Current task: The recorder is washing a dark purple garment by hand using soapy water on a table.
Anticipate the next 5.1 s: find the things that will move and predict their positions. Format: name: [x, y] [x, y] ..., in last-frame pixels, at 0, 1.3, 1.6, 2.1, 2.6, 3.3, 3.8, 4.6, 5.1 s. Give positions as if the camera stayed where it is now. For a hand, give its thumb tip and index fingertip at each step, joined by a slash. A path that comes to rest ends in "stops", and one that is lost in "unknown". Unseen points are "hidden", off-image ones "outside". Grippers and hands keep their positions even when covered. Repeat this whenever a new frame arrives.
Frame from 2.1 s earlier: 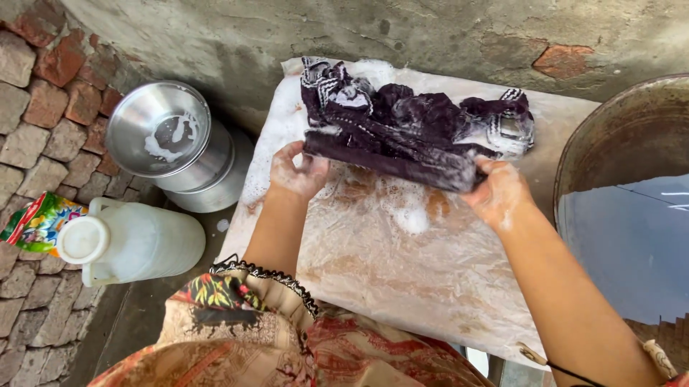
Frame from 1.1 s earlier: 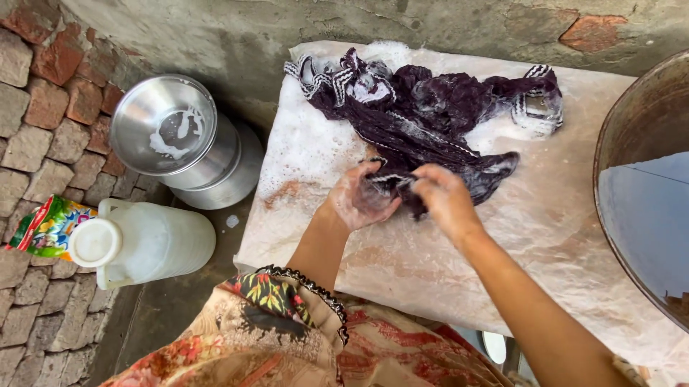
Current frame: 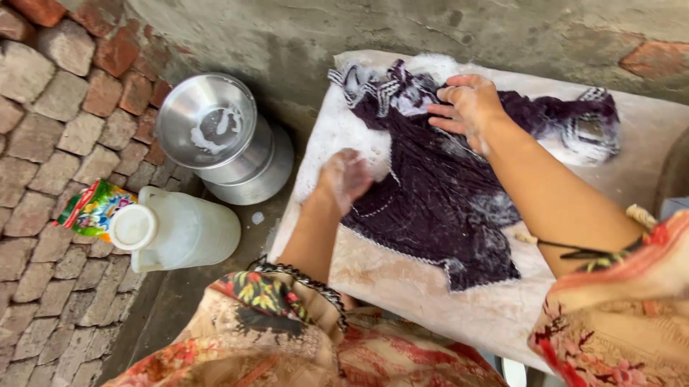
dark purple garment with white trim: [436, 172] [471, 168] [470, 174] [476, 175] [477, 175] [458, 176] [480, 148] [467, 177] [468, 185]
left hand: [349, 153]/[357, 154] [432, 114]/[439, 137] [393, 83]/[404, 90] [371, 120]/[393, 133] [348, 62]/[357, 71] [382, 184]/[363, 183] [460, 162]/[471, 171] [390, 176]/[397, 178] [437, 165]/[418, 159]
right hand: [443, 93]/[447, 83] [480, 152]/[463, 150] [519, 143]/[505, 149] [592, 194]/[563, 169] [574, 174]/[556, 165] [480, 222]/[511, 222] [475, 150]/[476, 170] [545, 165]/[560, 179] [548, 181]/[553, 185]

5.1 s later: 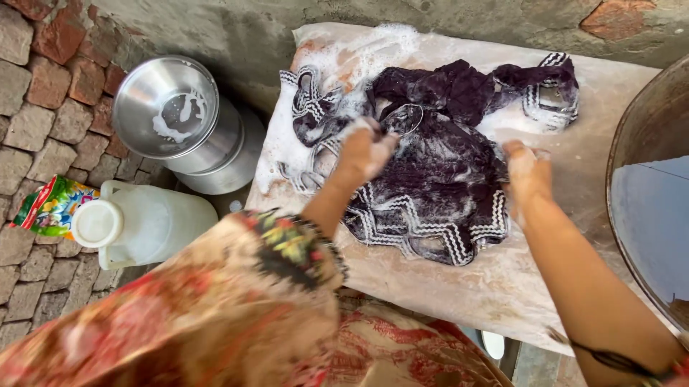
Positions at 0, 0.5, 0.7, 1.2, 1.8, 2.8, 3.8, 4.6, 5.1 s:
dark purple garment with white trim: [428, 156] [428, 138] [412, 124] [417, 154] [424, 139] [421, 150] [404, 133] [456, 148] [409, 158]
left hand: [394, 138]/[377, 134] [395, 126]/[410, 136] [407, 121]/[423, 127] [357, 157]/[356, 161] [415, 126]/[410, 140] [423, 106]/[418, 128] [381, 91]/[395, 122] [435, 146]/[401, 156] [398, 102]/[391, 130]
right hand: [504, 144]/[511, 149] [440, 112]/[430, 136] [415, 112]/[405, 139] [503, 156]/[503, 164] [427, 132]/[440, 142] [444, 123]/[421, 128] [402, 88]/[410, 101] [561, 88]/[562, 108] [393, 96]/[416, 104]

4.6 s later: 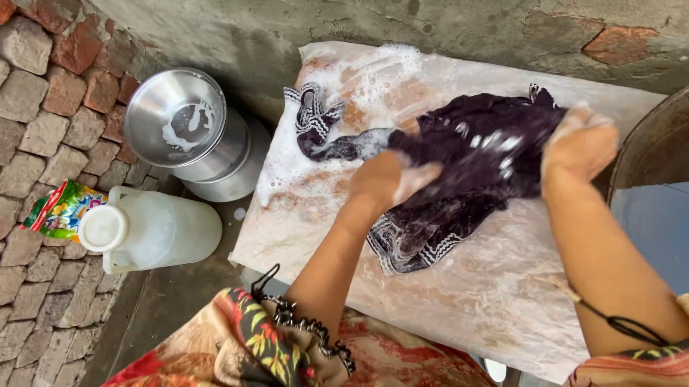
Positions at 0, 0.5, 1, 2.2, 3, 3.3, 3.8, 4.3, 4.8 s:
dark purple garment with white trim: [463, 167] [414, 175] [425, 155] [430, 137] [434, 143] [413, 137] [434, 164] [431, 145] [463, 148]
left hand: [439, 166]/[405, 173] [405, 118]/[397, 144] [403, 74]/[407, 95] [404, 91]/[408, 93] [385, 104]/[396, 106] [386, 109]/[394, 98] [396, 129]/[395, 130] [413, 104]/[399, 98] [435, 107]/[416, 111]
right hand: [574, 109]/[574, 128] [398, 114]/[423, 121] [453, 78]/[453, 86] [459, 71]/[478, 81] [438, 101]/[443, 104] [423, 85]/[428, 81] [475, 123]/[493, 122] [471, 91]/[464, 98] [511, 96]/[501, 105]

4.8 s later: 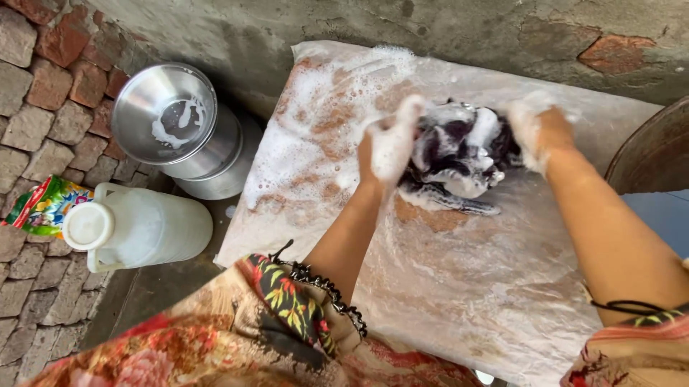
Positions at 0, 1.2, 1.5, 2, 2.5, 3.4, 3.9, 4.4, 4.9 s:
dark purple garment with white trim: [458, 153] [433, 170] [448, 141] [445, 134] [437, 167] [414, 168] [432, 145] [452, 116] [434, 152]
left hand: [429, 110]/[411, 114] [399, 113]/[396, 120] [433, 95]/[413, 106] [418, 73]/[414, 74] [450, 129]/[425, 114] [389, 132]/[376, 109] [392, 89]/[406, 97] [421, 70]/[427, 77] [416, 106]/[390, 120]
right hand: [507, 101]/[497, 111] [468, 155]/[469, 150] [473, 89]/[475, 91] [464, 74]/[457, 88] [450, 161]/[464, 149] [440, 137]/[458, 127] [459, 101]/[454, 96] [498, 71]/[490, 72] [428, 94]/[459, 101]

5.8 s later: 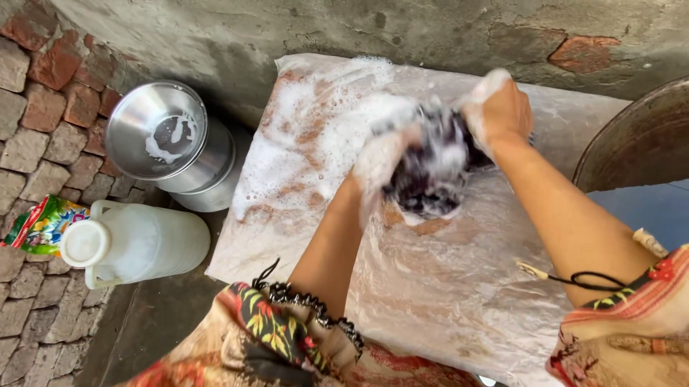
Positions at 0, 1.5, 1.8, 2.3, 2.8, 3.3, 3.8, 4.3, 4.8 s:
dark purple garment with white trim: [431, 161] [419, 174] [418, 171] [411, 168] [417, 169] [406, 174] [420, 168] [427, 180] [416, 185]
left hand: [394, 124]/[398, 119] [374, 172]/[366, 156] [397, 148]/[379, 154] [409, 127]/[391, 126] [333, 139]/[339, 140] [382, 129]/[382, 122] [399, 122]/[399, 108] [379, 130]/[394, 151] [403, 97]/[413, 115]
right hand: [461, 72]/[469, 83] [476, 150]/[466, 135] [425, 122]/[433, 131] [441, 129]/[444, 117] [453, 150]/[456, 154] [407, 124]/[428, 119] [442, 103]/[445, 115] [409, 115]/[428, 118] [428, 107]/[423, 125]

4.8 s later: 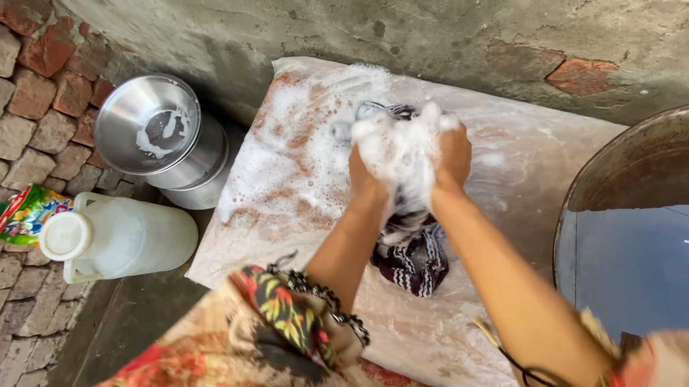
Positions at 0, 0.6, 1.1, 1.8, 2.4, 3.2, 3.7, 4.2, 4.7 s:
dark purple garment with white trim: [409, 193] [434, 194] [411, 181] [436, 181] [417, 172] [421, 179] [431, 171] [437, 153] [413, 170]
left hand: [400, 105]/[409, 123] [381, 140]/[371, 143] [413, 131]/[395, 133] [406, 125]/[405, 134] [395, 135]/[397, 121] [386, 149]/[365, 147] [381, 119]/[386, 121] [360, 120]/[372, 109] [391, 155]/[385, 154]
right hand: [425, 116]/[419, 134] [460, 124]/[474, 123] [419, 110]/[426, 114] [418, 118]/[419, 129] [404, 131]/[422, 123] [460, 143]/[464, 142] [482, 144]/[490, 142] [525, 164]/[530, 158] [430, 128]/[436, 136]

